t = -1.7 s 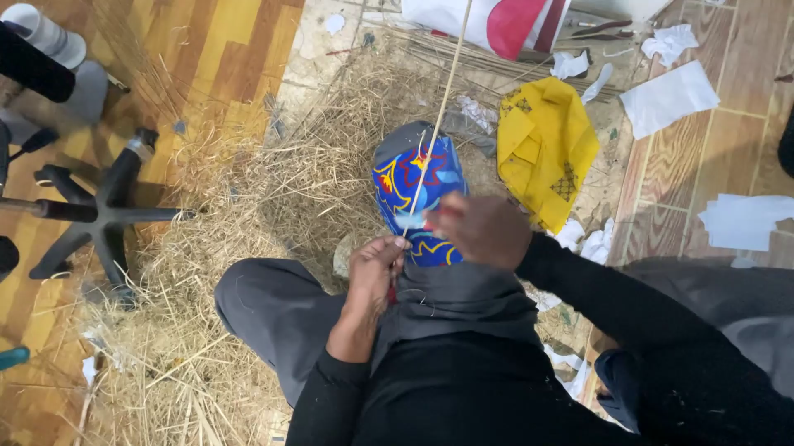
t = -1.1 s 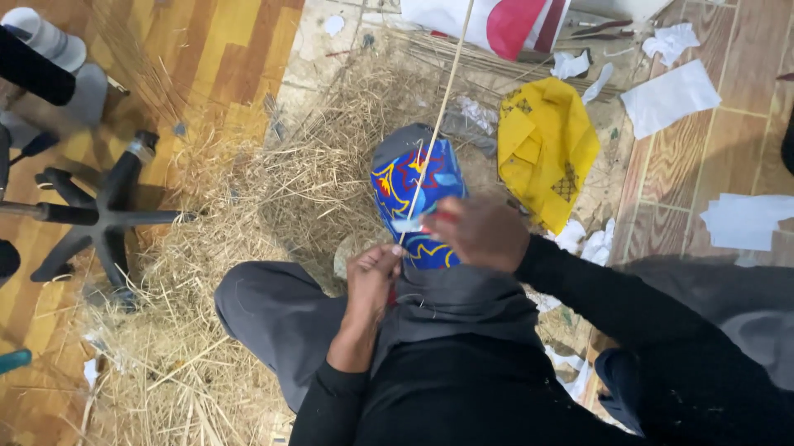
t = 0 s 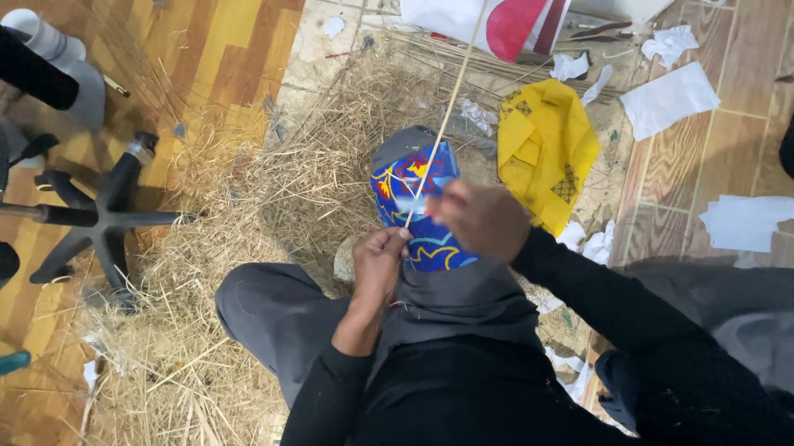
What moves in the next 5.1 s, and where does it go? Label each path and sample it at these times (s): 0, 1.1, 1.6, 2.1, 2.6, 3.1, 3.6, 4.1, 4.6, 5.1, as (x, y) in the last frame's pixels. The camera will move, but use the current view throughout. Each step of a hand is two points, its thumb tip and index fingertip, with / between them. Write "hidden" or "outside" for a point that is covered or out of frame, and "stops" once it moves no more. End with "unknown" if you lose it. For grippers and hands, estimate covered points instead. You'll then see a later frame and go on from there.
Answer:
thin bamboo stick: (431, 161) (404, 231) (408, 225) (405, 225) (409, 225) (415, 217) (405, 211) (412, 191) (450, 170) (493, 149)
red utility knife: (442, 204) (448, 182) (450, 192) (441, 205) (453, 161) (463, 141) (583, 36) (484, 179) (479, 163) (534, 133)
left hand: (403, 230)/(411, 233) (402, 236)/(407, 240) (410, 228)/(414, 239) (403, 242)/(403, 264) (404, 255)/(406, 270) (403, 266)/(406, 275) (387, 278)/(393, 282) (399, 249)/(404, 251) (412, 245)/(415, 247) (415, 262)/(417, 259)
right hand: (433, 214)/(441, 206) (443, 187)/(442, 174) (445, 205)/(442, 194) (435, 206)/(448, 209) (448, 177)/(456, 166) (458, 153)/(465, 143) (583, 44)/(590, 31) (454, 182)/(453, 173) (451, 165)/(451, 168) (511, 124)/(503, 124)

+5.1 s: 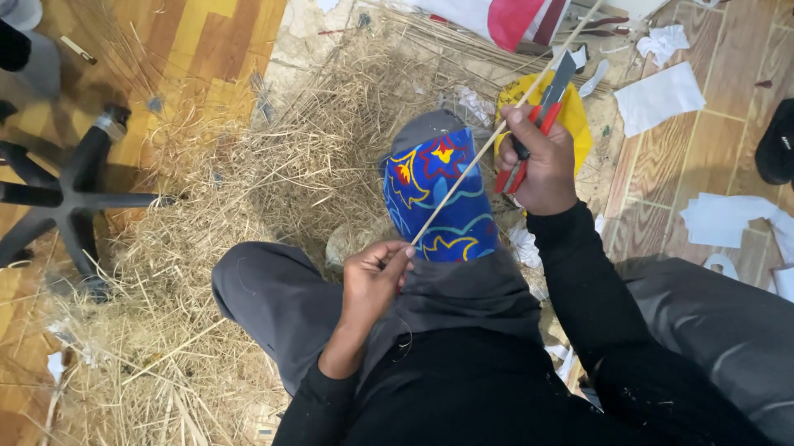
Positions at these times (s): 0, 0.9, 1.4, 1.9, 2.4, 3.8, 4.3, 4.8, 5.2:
thin bamboo stick: (494, 136) (456, 130) (454, 124) (449, 132) (443, 132) (435, 147) (433, 146) (427, 167) (395, 217)
red utility knife: (536, 121) (464, 175) (449, 197) (473, 152) (464, 177) (452, 167) (446, 196) (455, 158) (450, 167)
left hand: (410, 251)/(412, 248) (408, 236)/(412, 238) (403, 235)/(408, 240) (401, 249)/(404, 255) (400, 253)/(405, 256) (394, 267)/(397, 278) (389, 274)/(391, 280) (378, 289)/(381, 292) (342, 307)/(357, 299)
right hand: (514, 111)/(505, 111) (466, 186)/(457, 176) (452, 208)/(442, 198) (471, 167)/(468, 156) (470, 180)/(472, 175) (454, 169)/(447, 164) (451, 200)/(441, 196) (463, 163)/(456, 149) (453, 179)/(446, 163)

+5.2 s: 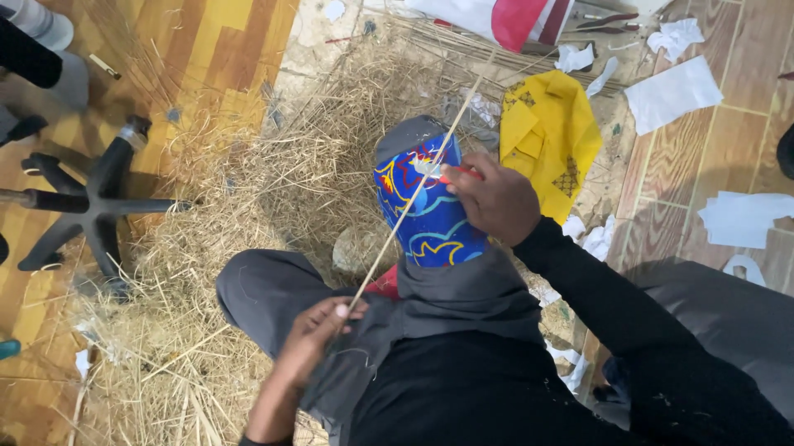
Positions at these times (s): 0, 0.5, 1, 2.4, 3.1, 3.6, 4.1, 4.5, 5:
thin bamboo stick: (399, 223) (382, 222) (417, 208) (432, 190) (447, 187) (427, 217) (423, 225) (423, 226) (423, 234)
red utility knife: (452, 175) (448, 178) (457, 170) (474, 177) (489, 183) (462, 220) (461, 202) (454, 204) (491, 134)
left hand: (346, 311)/(361, 304) (307, 279)/(298, 263) (388, 284)/(393, 274) (425, 205)/(431, 216) (434, 209)/(434, 217) (418, 232)/(420, 240) (412, 259)/(414, 265) (412, 268)/(415, 274) (407, 278)/(410, 289)
right hand: (455, 186)/(448, 171) (452, 188)/(445, 173) (459, 183)/(454, 166) (467, 183)/(462, 162) (482, 191)/(475, 165) (458, 230)/(446, 211) (460, 211)/(449, 193) (449, 211)/(449, 201) (487, 142)/(484, 137)

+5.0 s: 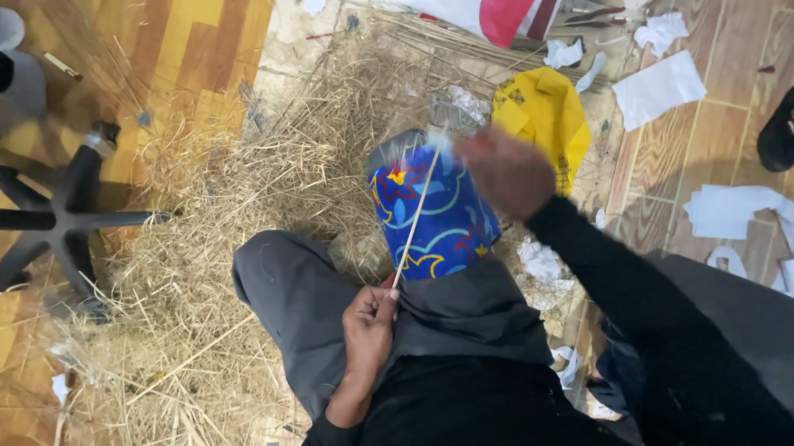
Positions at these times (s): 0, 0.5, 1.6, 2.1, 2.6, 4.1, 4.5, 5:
thin bamboo stick: (407, 248) (425, 208) (404, 241) (443, 194) (436, 160) (432, 127) (437, 129) (441, 129)
red utility knife: (469, 145) (456, 189) (470, 161) (490, 142) (446, 185) (438, 190) (434, 198) (430, 215)
left hand: (393, 294)/(396, 305) (417, 228)/(419, 234) (395, 269)/(401, 274) (409, 267)/(414, 266) (402, 244)/(407, 245) (401, 232)/(402, 235) (405, 220)/(406, 223) (399, 233)/(400, 240)
right hand: (466, 154)/(463, 148) (441, 201)/(446, 167) (466, 168)/(464, 148) (465, 130)/(472, 147) (450, 196)/(449, 175) (437, 205)/(426, 183) (435, 210)/(419, 188) (431, 224)/(422, 213)

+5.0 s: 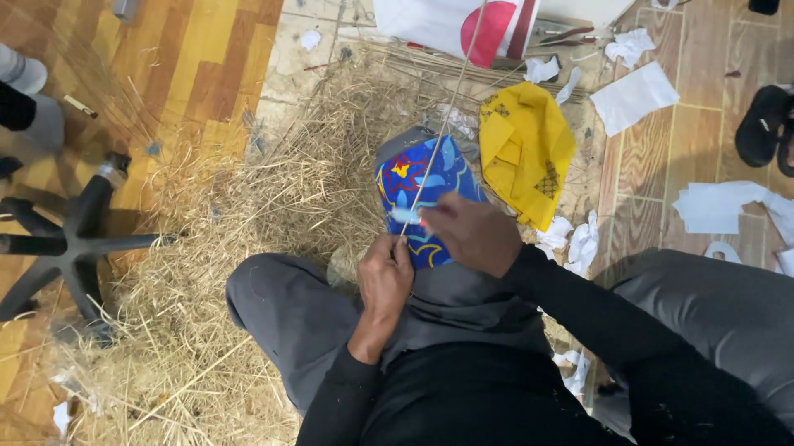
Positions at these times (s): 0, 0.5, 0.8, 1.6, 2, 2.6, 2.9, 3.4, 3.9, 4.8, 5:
thin bamboo stick: (438, 142) (436, 143) (436, 140) (363, 150) (359, 157) (372, 162) (384, 153) (401, 126) (436, 111) (449, 126) (445, 138)
red utility knife: (431, 218) (432, 217) (451, 173) (443, 224) (440, 223) (434, 230) (433, 242) (494, 224) (478, 213) (439, 230) (446, 208)
blue patterned cloth: (427, 201) (427, 201) (427, 201) (439, 191) (435, 184) (445, 187) (441, 192) (442, 208) (429, 217) stops
left hand: (402, 238)/(404, 246) (398, 241)/(401, 248) (399, 241)/(399, 251) (357, 232)/(362, 232) (355, 235)/(359, 232) (361, 237)/(365, 231) (371, 234)/(377, 231) (379, 234)/(382, 225) (399, 231)/(401, 226) (409, 238)/(413, 241) (408, 240)/(410, 245)
right hand: (432, 226)/(423, 216) (433, 227)/(424, 218) (450, 183)/(444, 168) (429, 236)/(433, 205) (429, 227)/(435, 212) (444, 231)/(433, 215) (442, 243)/(432, 229) (470, 230)/(474, 205) (456, 215)/(470, 190) (441, 237)/(426, 229) (450, 215)/(441, 214)

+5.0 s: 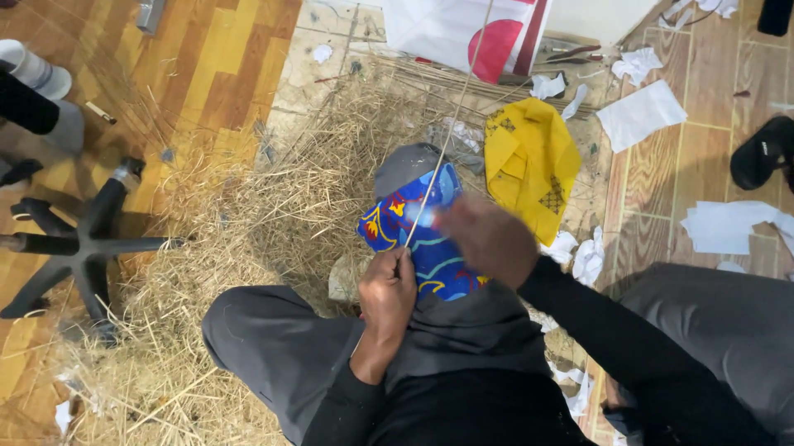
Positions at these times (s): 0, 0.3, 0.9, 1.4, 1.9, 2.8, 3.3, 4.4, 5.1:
thin bamboo stick: (444, 149) (443, 150) (471, 164) (450, 150) (443, 167) (428, 208) (424, 211) (412, 241) (389, 223)
red utility knife: (443, 219) (436, 238) (468, 221) (443, 241) (446, 221) (442, 233) (441, 227) (443, 224) (543, 121)
left hand: (405, 250)/(408, 254) (402, 252)/(405, 255) (423, 264)/(427, 259) (411, 246)/(416, 250) (407, 255)/(411, 261) (399, 272)/(398, 279) (397, 272)/(395, 275) (399, 274)/(396, 275) (373, 279)/(377, 284)
right hand: (447, 227)/(439, 225) (439, 247)/(433, 241) (443, 224)/(442, 227) (446, 251)/(432, 233) (450, 229)/(440, 215) (449, 244)/(433, 236) (441, 241)/(426, 221) (443, 230)/(438, 224) (528, 122)/(534, 106)

